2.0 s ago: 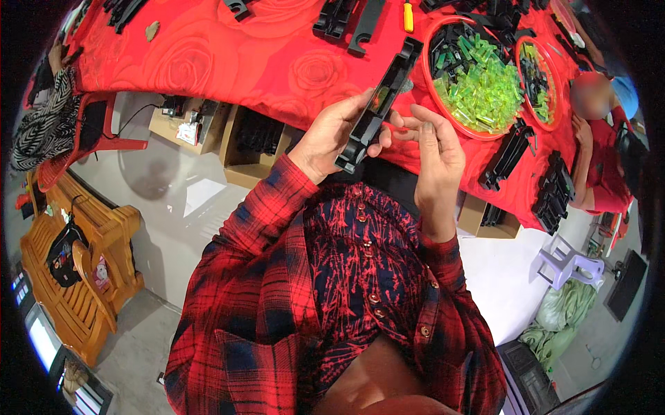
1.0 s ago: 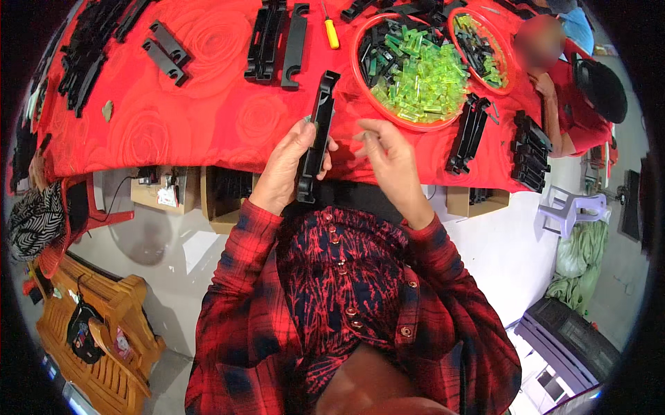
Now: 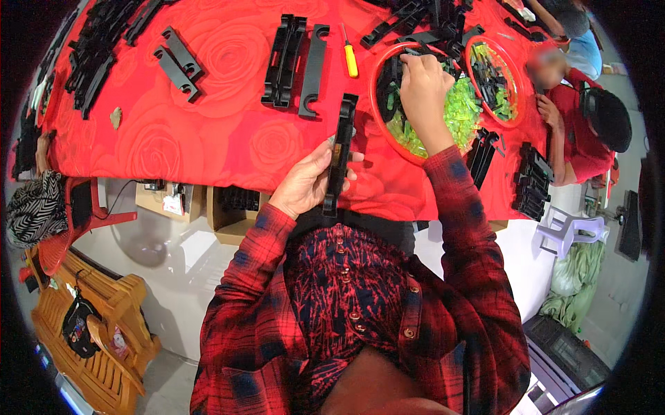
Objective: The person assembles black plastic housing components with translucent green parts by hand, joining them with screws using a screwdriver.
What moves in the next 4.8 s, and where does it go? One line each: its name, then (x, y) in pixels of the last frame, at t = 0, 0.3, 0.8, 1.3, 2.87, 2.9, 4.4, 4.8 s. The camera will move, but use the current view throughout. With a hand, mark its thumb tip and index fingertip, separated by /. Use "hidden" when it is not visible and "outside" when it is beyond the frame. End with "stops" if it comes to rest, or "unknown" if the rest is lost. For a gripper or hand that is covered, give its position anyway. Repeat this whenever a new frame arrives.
small black plastic insert: hidden hidden (411, 53) (397, 100) (362, 144) (360, 148) (343, 153) (342, 150)
left hand: (325, 148)/(346, 136) (325, 146)/(349, 140) (325, 148)/(347, 139) (326, 146)/(349, 142) (334, 152)/(351, 145) (335, 154)/(351, 145) (315, 140)/(351, 148) (304, 136)/(352, 147)
right hand: (406, 67)/(403, 61) (393, 61)/(402, 59) (409, 58)/(408, 59) (405, 88)/(394, 90) (368, 143)/(360, 132) (367, 147)/(360, 133) (350, 145)/(348, 142) (347, 141)/(348, 139)

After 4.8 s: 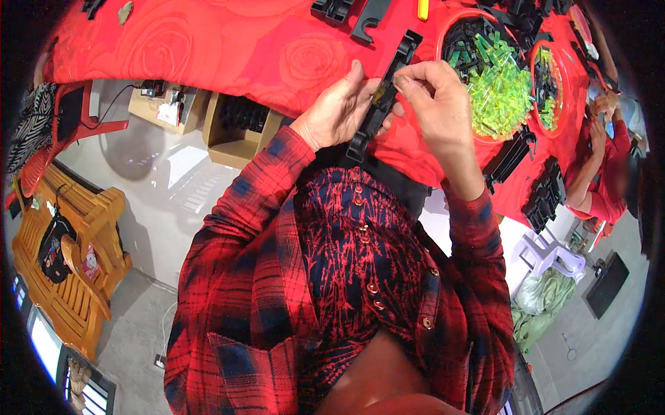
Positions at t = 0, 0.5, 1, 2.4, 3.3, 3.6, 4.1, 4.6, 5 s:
long black plastic housing: (382, 96) (383, 98) (383, 104) (401, 111) (398, 110) (398, 109) (402, 111) (406, 118) (407, 124)
small black plastic insert: (392, 88) (386, 90) hidden (417, 98) (416, 94) (415, 92) hidden hidden hidden
left hand: (349, 60)/(400, 90) (348, 58)/(403, 95) (352, 64)/(404, 100) (403, 117)/(409, 105) (402, 109)/(407, 101) (399, 114)/(408, 108) (403, 113)/(403, 122) (402, 112)/(407, 131) (404, 120)/(411, 133)
right hand: (401, 80)/(402, 78) (390, 86)/(393, 84) (391, 85)/(395, 88) (435, 99)/(432, 89) (412, 100)/(418, 88) (442, 93)/(460, 74) (419, 84)/(441, 63) (417, 107)/(452, 82) (435, 85)/(449, 68)

